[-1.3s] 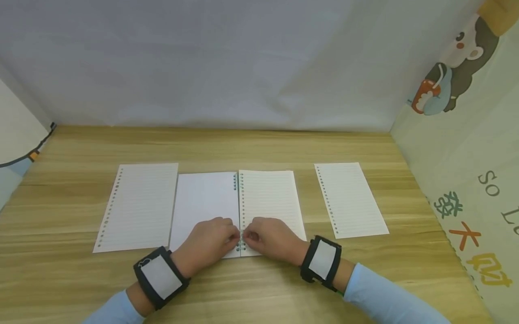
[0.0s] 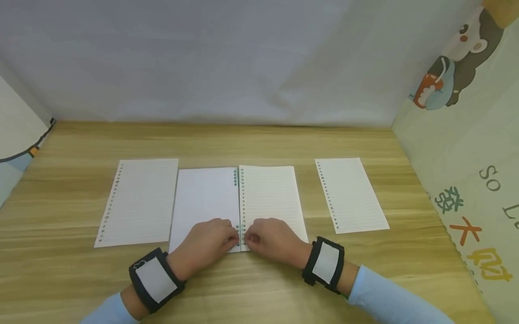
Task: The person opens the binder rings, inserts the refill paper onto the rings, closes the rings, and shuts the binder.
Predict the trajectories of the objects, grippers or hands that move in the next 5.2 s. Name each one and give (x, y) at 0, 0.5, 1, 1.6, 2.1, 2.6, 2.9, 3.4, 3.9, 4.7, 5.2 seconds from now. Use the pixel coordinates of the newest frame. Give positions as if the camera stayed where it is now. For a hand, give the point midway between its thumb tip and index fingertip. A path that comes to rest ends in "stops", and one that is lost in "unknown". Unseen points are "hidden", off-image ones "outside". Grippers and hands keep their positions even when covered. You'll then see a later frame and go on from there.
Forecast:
left hand: (236, 237) (238, 240) (237, 241) (233, 241) (232, 242) (232, 241) (231, 231) (259, 203) (288, 191) (310, 188) (310, 189)
right hand: (244, 236) (244, 238) (243, 238) (244, 238) (245, 238) (245, 238) (248, 231) (281, 205) (324, 188) (360, 185) (364, 187)

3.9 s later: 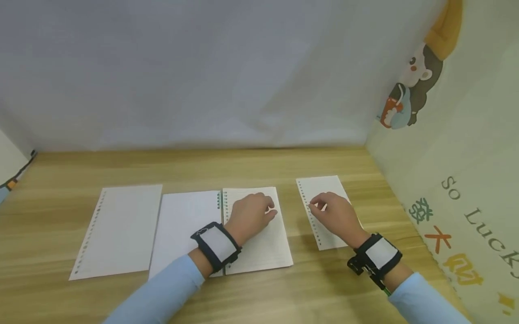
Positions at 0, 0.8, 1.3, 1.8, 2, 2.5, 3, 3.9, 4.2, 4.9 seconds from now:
left hand: (271, 208) (293, 204) (293, 205) (292, 207) (295, 206) (298, 207) (298, 209) stops
right hand: (305, 203) (339, 199) (343, 201) (345, 205) (346, 206) (344, 206) stops

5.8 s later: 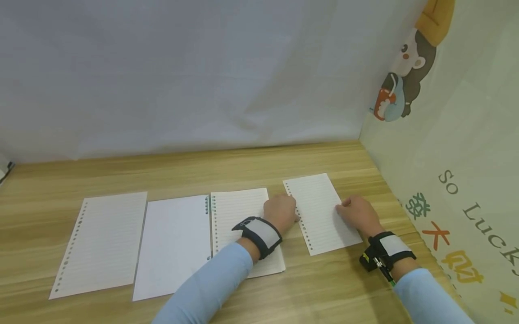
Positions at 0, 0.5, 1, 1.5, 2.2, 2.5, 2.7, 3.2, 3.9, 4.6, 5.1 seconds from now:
lined refill sheet with punched holes: (321, 212) (322, 210) (325, 208) (317, 207) (311, 207) (305, 199) (298, 202) (287, 201) (271, 210) (254, 222) (246, 229)
left hand: (290, 213) (296, 216) (312, 200) (297, 191) (296, 186) (284, 189) (275, 189) (258, 196) (239, 206) (220, 218) (212, 225)
right hand: (333, 205) (329, 204) (317, 200) (318, 199) (322, 199) (320, 196) (316, 194) (307, 191) (291, 198) (274, 206) (267, 208)

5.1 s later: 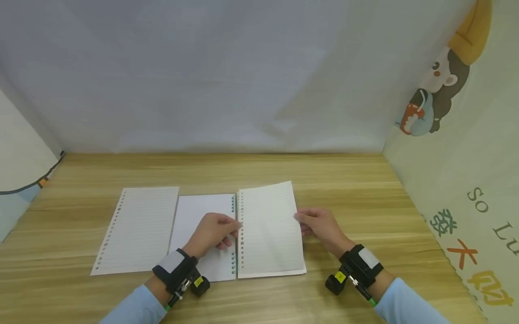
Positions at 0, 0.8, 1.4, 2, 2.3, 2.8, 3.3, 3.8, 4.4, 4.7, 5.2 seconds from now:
left hand: (238, 222) (231, 226) (231, 203) (233, 198) stops

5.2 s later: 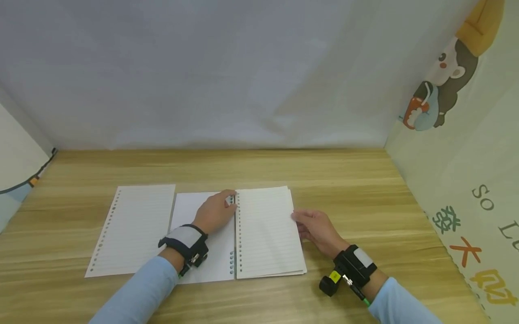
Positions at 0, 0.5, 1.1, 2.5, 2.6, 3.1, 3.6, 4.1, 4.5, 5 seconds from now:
left hand: (233, 197) (234, 197) (235, 199) (236, 244) (236, 244) (236, 246) stops
right hand: (287, 213) (287, 217) (286, 216) (289, 235) (288, 234) (288, 237) (288, 237) (291, 239) stops

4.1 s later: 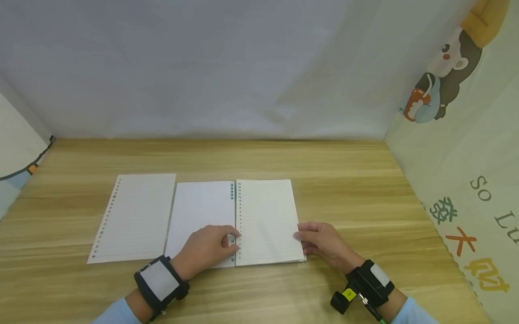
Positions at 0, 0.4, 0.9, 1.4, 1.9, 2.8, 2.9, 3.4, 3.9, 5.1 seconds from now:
left hand: (237, 237) (237, 239) (238, 239) (238, 240) (238, 240) (231, 235) (226, 232) (161, 211) (120, 218) (122, 220)
right hand: (291, 229) (290, 233) (293, 231) (261, 242) (248, 254) (247, 255) (245, 252) (224, 241) (194, 230) (196, 231)

